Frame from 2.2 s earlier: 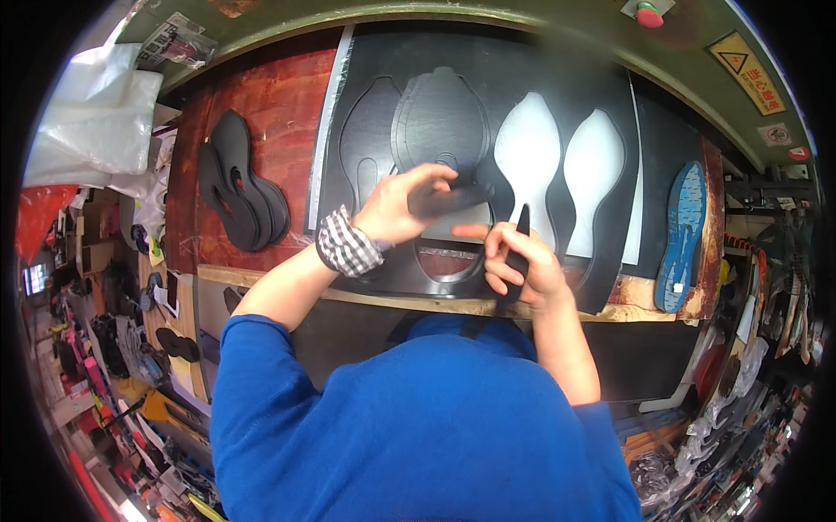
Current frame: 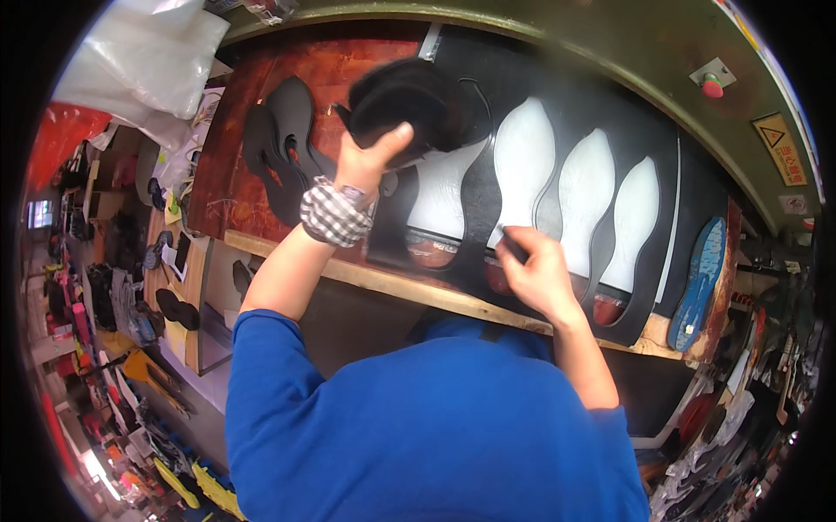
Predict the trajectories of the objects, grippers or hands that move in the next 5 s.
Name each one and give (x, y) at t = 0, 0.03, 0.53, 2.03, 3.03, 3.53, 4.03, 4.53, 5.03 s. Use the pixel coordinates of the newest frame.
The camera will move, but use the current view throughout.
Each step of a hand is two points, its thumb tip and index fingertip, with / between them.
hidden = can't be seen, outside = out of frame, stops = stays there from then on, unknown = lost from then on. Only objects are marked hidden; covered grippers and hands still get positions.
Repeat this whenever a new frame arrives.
small bunch of black sole cutouts: (408, 111) (402, 104) (409, 144) hidden hidden hidden hidden hidden hidden
black scrap strips: (515, 248) (524, 237) (512, 275) (595, 323) (589, 378) (571, 469) hidden hidden hidden
left hand: (414, 148)/(413, 126) (405, 134)/(404, 114) (402, 189)/(413, 150) (252, 205)/(255, 182) (587, 322)/(607, 307) (607, 333)/(625, 327) (580, 346)/(593, 333) (396, 258)/(391, 235) (268, 177)/(270, 177)
right hand: (490, 255)/(498, 252) (499, 243)/(506, 238) (488, 291)/(509, 279) (614, 279)/(605, 291) (620, 361)/(616, 354) (575, 473)/(579, 468) (647, 406)/(646, 402) (598, 245)/(604, 226) (332, 116)/(346, 118)

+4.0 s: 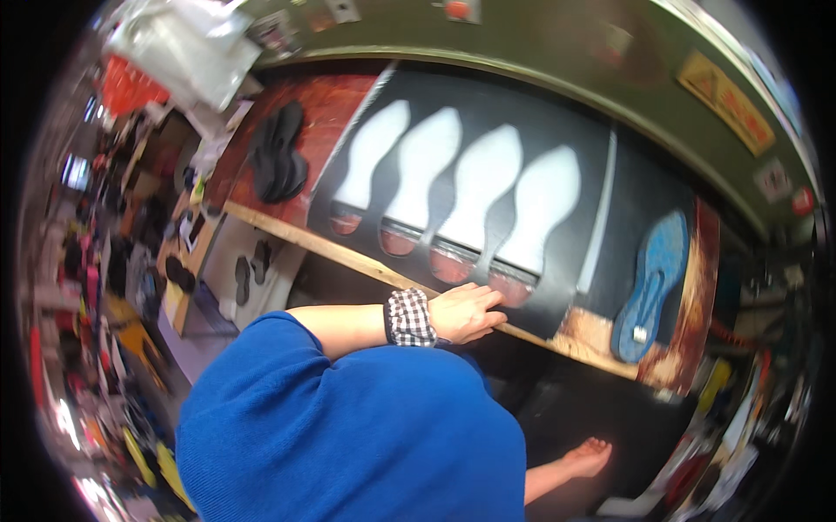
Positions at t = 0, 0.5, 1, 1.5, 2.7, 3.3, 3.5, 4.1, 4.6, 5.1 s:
stack of black sole cutouts: (278, 153) (278, 153) (278, 153) (278, 154) (248, 119) (255, 183) (258, 189) (271, 185) (254, 170) (246, 172)
left hand: (485, 331)/(500, 319) (323, 222)/(319, 201) (266, 170)/(272, 174) (265, 157)/(276, 155) (232, 160)/(235, 135) (263, 168)/(260, 133) (279, 176)/(270, 140) (232, 166)/(247, 153) (227, 181)/(243, 159) (220, 186)/(227, 183)
right hand: (608, 448)/(607, 444) (489, 216)/(501, 201) (316, 130)/(328, 134) (284, 133)/(301, 133) (263, 148)/(285, 130) (261, 169)/(291, 134) (259, 161)/(286, 132) (302, 148)/(285, 148) (300, 147)/(280, 151) (286, 151)/(270, 155)

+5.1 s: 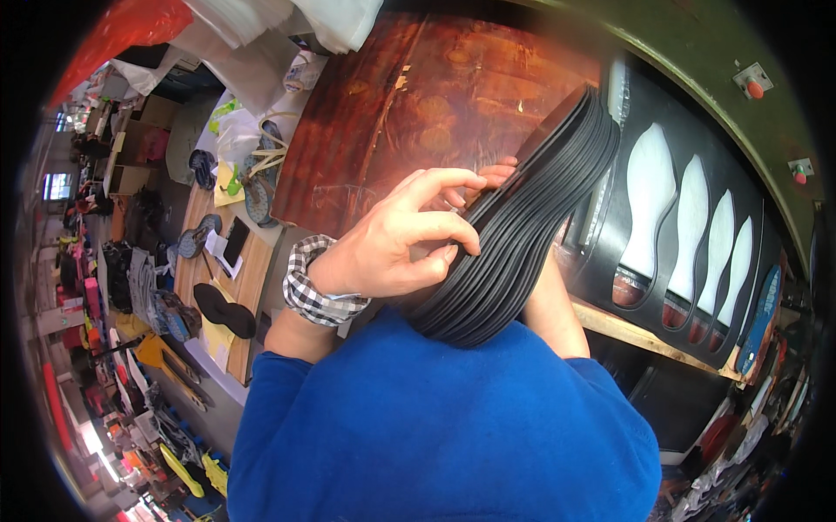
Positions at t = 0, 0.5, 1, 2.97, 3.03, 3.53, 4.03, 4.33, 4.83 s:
stack of black sole cutouts: (522, 228) (523, 239) (525, 240) (518, 228) (518, 228) (516, 227) (517, 226) (517, 224) (519, 206)
left hand: (440, 252)/(468, 248) (460, 283)/(468, 263) (450, 279)/(488, 274) (455, 305)/(485, 299) (455, 304)/(485, 299) (475, 326)/(481, 295) (474, 324)/(486, 299) (468, 319)/(495, 309) (480, 330)/(497, 315)
right hand: (530, 165)/(511, 171) (533, 171)/(515, 173) (533, 168)/(516, 172) (518, 168)/(500, 171) (517, 167)/(500, 171) (512, 169)/(495, 174) stops

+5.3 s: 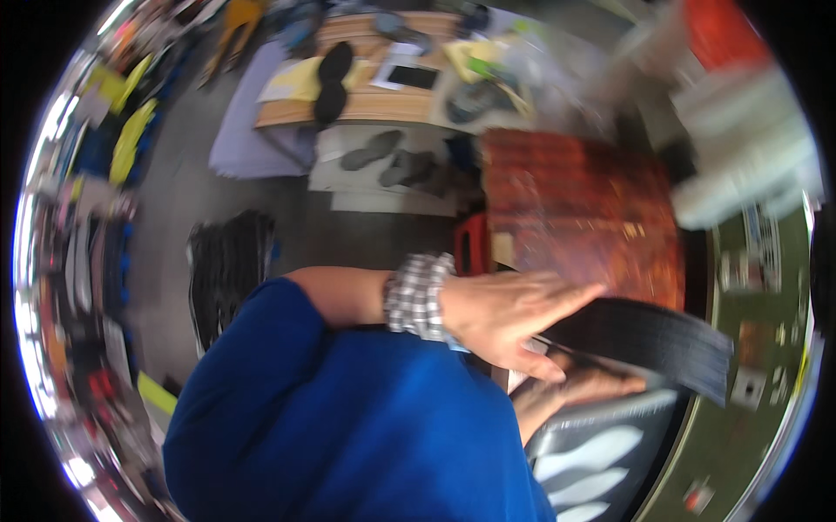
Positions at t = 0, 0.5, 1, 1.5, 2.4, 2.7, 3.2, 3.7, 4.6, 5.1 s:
stack of black sole cutouts: (634, 342) (402, 101) (280, 99) (326, 71) (361, 72) (354, 70) (354, 70) (342, 43) (322, 71) (334, 74)
left hand: (537, 372)/(600, 279) (422, 209)/(437, 124) (331, 151)/(344, 112) (366, 109)/(367, 102) (344, 94)/(322, 85) (317, 78)/(318, 85) (334, 83)/(324, 79) (316, 105)/(312, 97) (331, 85)/(323, 90) (346, 88)/(325, 91)
right hand: (649, 384)/(640, 330) (514, 197)/(528, 177) (349, 149)/(351, 85) (370, 136)/(376, 112) (384, 136)/(405, 118) (380, 132)/(401, 114) (384, 129)/(403, 113) (376, 74)/(395, 66) (339, 86)/(352, 86) (356, 87)/(377, 91)

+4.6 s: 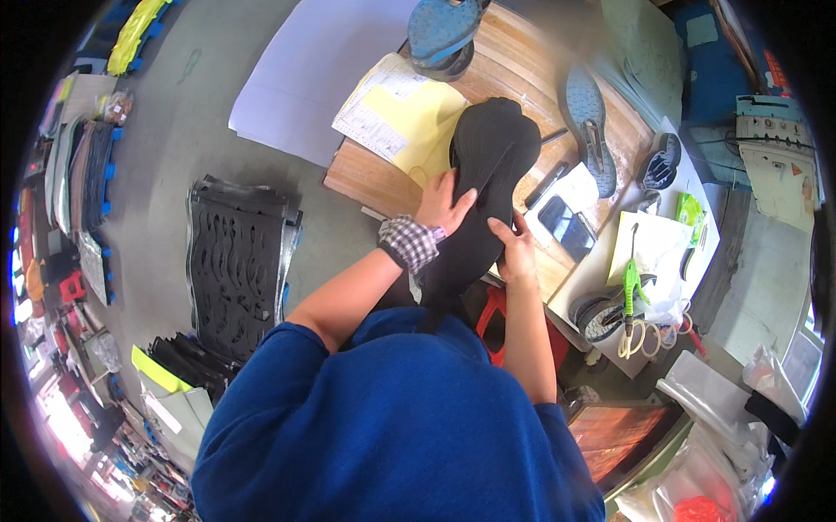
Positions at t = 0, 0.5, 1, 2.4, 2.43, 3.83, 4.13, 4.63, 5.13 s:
stack of black sole cutouts: (481, 196) (488, 186) (484, 182) (491, 173) stops
clear plastic bag: hidden hidden hidden (719, 441) (719, 441) (603, 324) (532, 255) (537, 276) (552, 310)
left hand: (473, 193)/(451, 170) (487, 195)/(449, 160) (486, 194)/(458, 172) (562, 238)/(564, 238) (560, 236)/(562, 236) (554, 309)/(574, 292) (500, 351)/(544, 324) (509, 321)/(554, 262) (518, 366)/(507, 354)
right hand: (488, 220)/(497, 203) (501, 205)/(517, 203) (505, 190)/(499, 193) (687, 439)/(688, 434) (688, 429)/(686, 426) (528, 344)/(518, 335) (564, 294)/(554, 264) (593, 350)/(600, 288) (603, 370)/(598, 377)

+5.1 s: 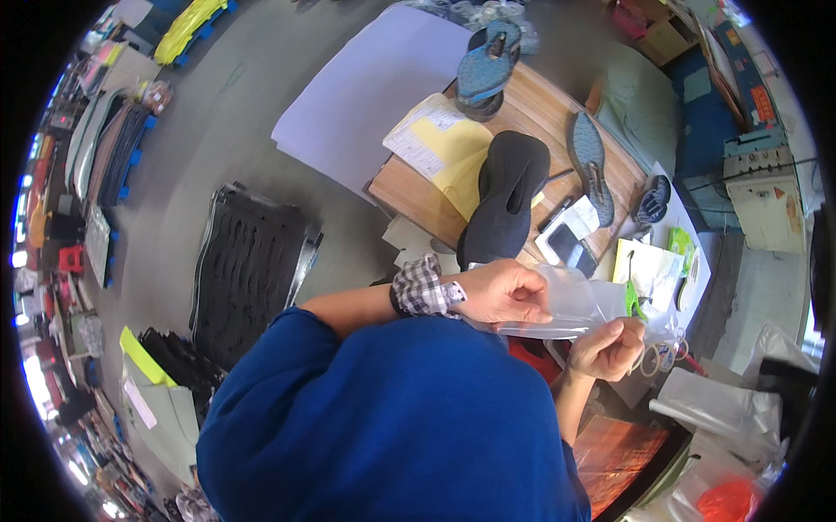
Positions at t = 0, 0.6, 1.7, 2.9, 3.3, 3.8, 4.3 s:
clear plastic bag: (564, 303) (527, 246) (594, 264) (517, 178) (518, 201) (518, 213) (514, 213)
left hand: (547, 319)/(535, 315) (551, 305)/(532, 286) (393, 159)/(399, 150) (442, 182)/(445, 170) (445, 199)/(454, 193) (462, 235)/(465, 238) (467, 233)/(467, 242)
right hand: (618, 317)/(614, 331) (552, 290)/(557, 281) (565, 323)/(569, 308) (543, 232)/(554, 211) (557, 247)/(545, 233) (523, 271)/(505, 262) (515, 272)/(502, 258)

